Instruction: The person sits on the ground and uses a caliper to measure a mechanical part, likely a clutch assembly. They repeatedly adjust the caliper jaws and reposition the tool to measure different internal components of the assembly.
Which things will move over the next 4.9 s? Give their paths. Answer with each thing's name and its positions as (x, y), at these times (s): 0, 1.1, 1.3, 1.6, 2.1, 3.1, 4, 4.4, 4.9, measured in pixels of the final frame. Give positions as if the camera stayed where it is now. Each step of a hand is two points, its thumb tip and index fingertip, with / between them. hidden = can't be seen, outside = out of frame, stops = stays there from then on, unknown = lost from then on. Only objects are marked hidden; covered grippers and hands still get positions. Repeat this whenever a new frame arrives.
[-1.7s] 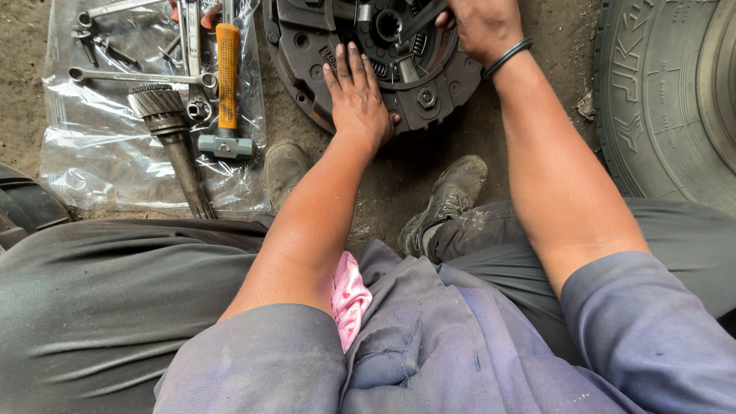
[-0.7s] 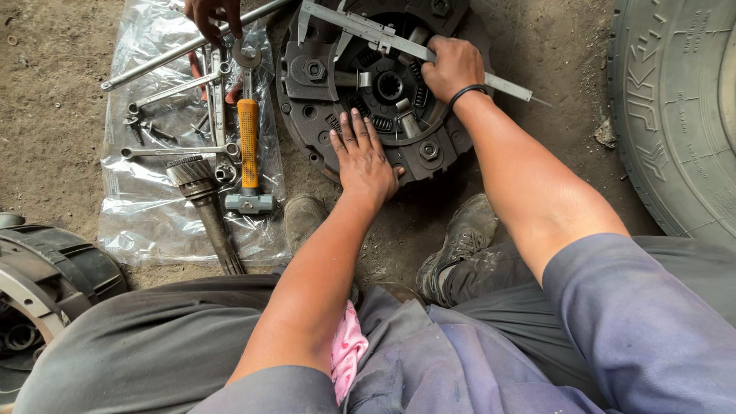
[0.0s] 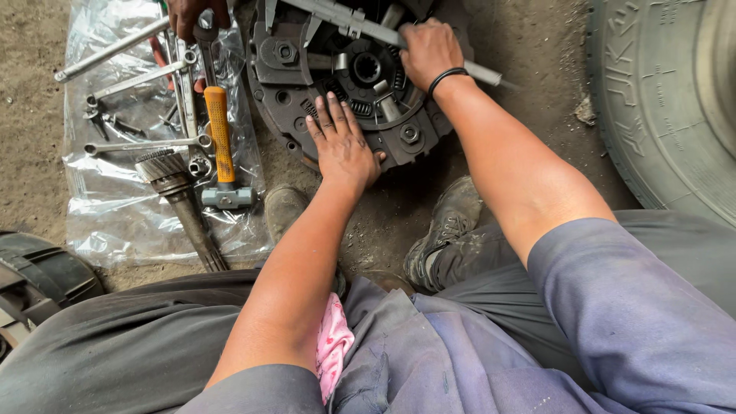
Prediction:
steel vernier caliper: (377, 32) (380, 47) stops
steel hex nut: (409, 135) (393, 144) (393, 146) (394, 147) (391, 146) (392, 142) stops
left hand: (382, 153)/(339, 100) (368, 93)/(361, 92) (370, 96)/(360, 92) (368, 97)/(362, 97) (368, 93)/(358, 91) (371, 93)/(354, 86) (366, 93)/(354, 86) (367, 93)/(353, 85) (362, 94)/(362, 95)
right hand: (406, 51)/(407, 36) (389, 153)/(410, 144) (391, 153)/(407, 144) (391, 155)/(404, 143) (391, 151)/(397, 132) (398, 150)/(396, 132) (387, 143)/(404, 125) (397, 151)/(391, 132) (388, 145)/(401, 129)

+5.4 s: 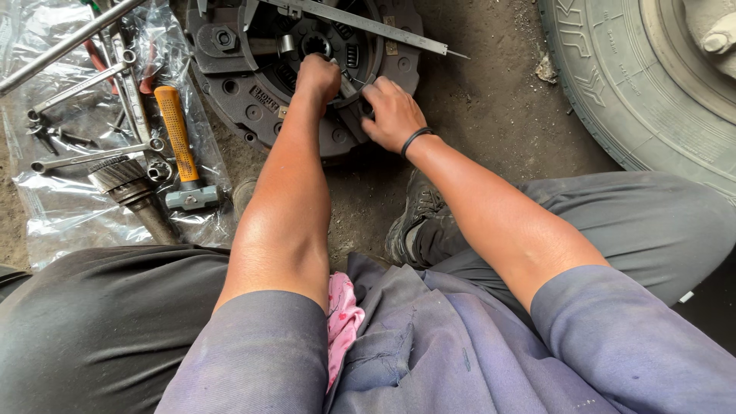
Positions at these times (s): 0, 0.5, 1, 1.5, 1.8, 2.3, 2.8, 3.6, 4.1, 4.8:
steel hex nut: (366, 107) (368, 111) (367, 108) (388, 89) stops
right hand: (364, 119)/(367, 93) (364, 114)/(366, 87) (369, 111)/(385, 100) (361, 113)/(374, 106) (365, 113)/(373, 102) (369, 112)/(374, 104) (372, 112)/(370, 102) (368, 111)/(373, 104) (379, 116)/(367, 106) (365, 114)/(373, 105)

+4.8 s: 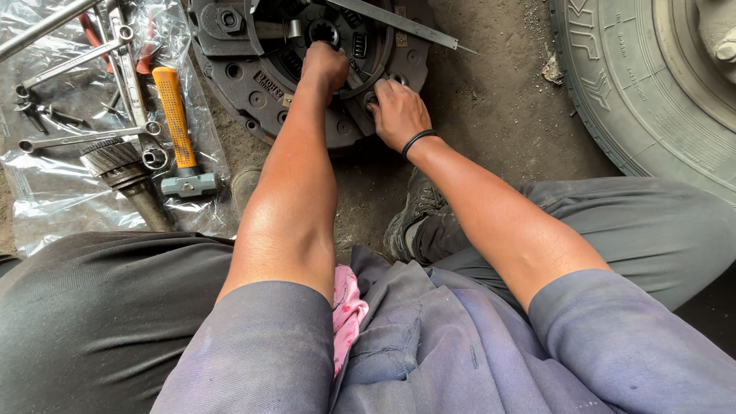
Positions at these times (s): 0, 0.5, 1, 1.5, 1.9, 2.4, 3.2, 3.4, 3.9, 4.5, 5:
left hand: (341, 56)/(335, 61) (339, 55)/(329, 54) (340, 56)/(326, 48) (343, 59)/(331, 53) (343, 54)/(331, 51) (340, 56)/(328, 50) (342, 57)/(333, 56) (341, 57)/(337, 62) (344, 55)/(331, 55) stops

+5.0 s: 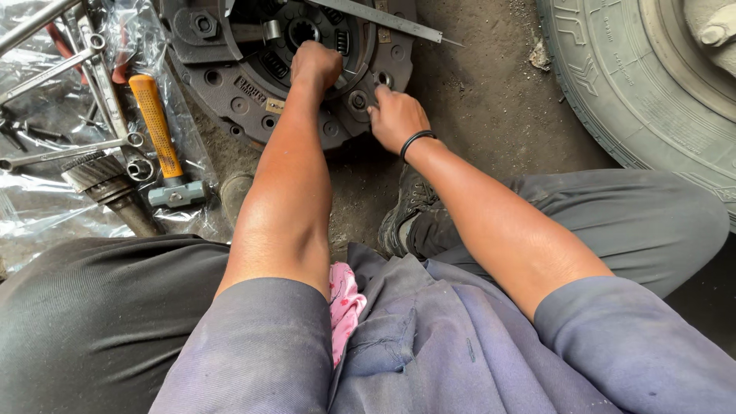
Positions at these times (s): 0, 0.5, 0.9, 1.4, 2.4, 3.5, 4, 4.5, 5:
steel hex nut: (383, 79) (383, 79) (383, 79) (383, 79) hidden (390, 84) (392, 85) (403, 81) (406, 83)
left hand: (330, 54)/(319, 57) (336, 57)/(322, 54) (334, 60)/(323, 59) (333, 60)/(323, 60) (333, 60)/(320, 56) (312, 33)/(309, 39) (329, 59)/(330, 62) (318, 62)/(324, 52) (340, 70)/(323, 52)
right hand: (370, 108)/(381, 100) (360, 108)/(381, 103) (363, 107)/(377, 91) (369, 106)/(373, 94) (372, 101)/(361, 97) (384, 97)/(392, 74) (387, 95)/(397, 73) (396, 90)/(408, 69) (403, 83)/(419, 63)

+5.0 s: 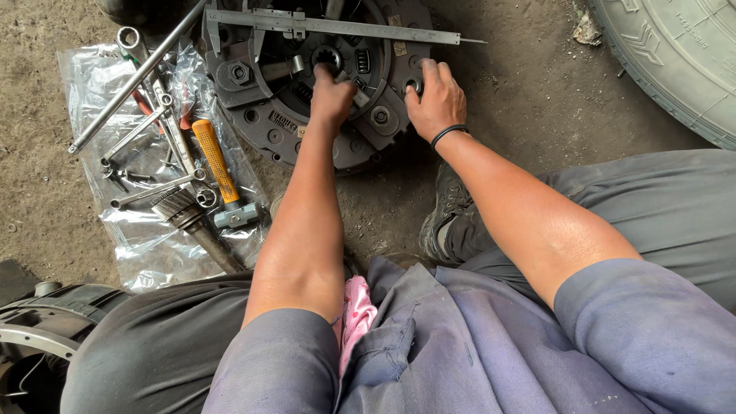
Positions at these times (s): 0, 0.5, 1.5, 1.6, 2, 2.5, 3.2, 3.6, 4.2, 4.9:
steel hex nut: (413, 86) (410, 85) (410, 85) (410, 85) (410, 85) (410, 85) (407, 82) (391, 108) (376, 113) (373, 101)
left hand: (349, 86)/(332, 72) (363, 102)/(354, 102) (354, 90)/(353, 98) (355, 89)/(353, 98) (357, 88)/(354, 97) (357, 86)/(353, 95) (350, 92)/(339, 102) (350, 86)/(341, 96) stops
right hand: (410, 87)/(423, 64) (380, 126)/(383, 97) (382, 125)/(383, 107) (382, 126)/(384, 109) (379, 123)/(389, 110) (376, 119)/(391, 110) (412, 101)/(413, 65) (382, 113)/(389, 85) (371, 123)/(385, 104) (382, 107)/(366, 89)

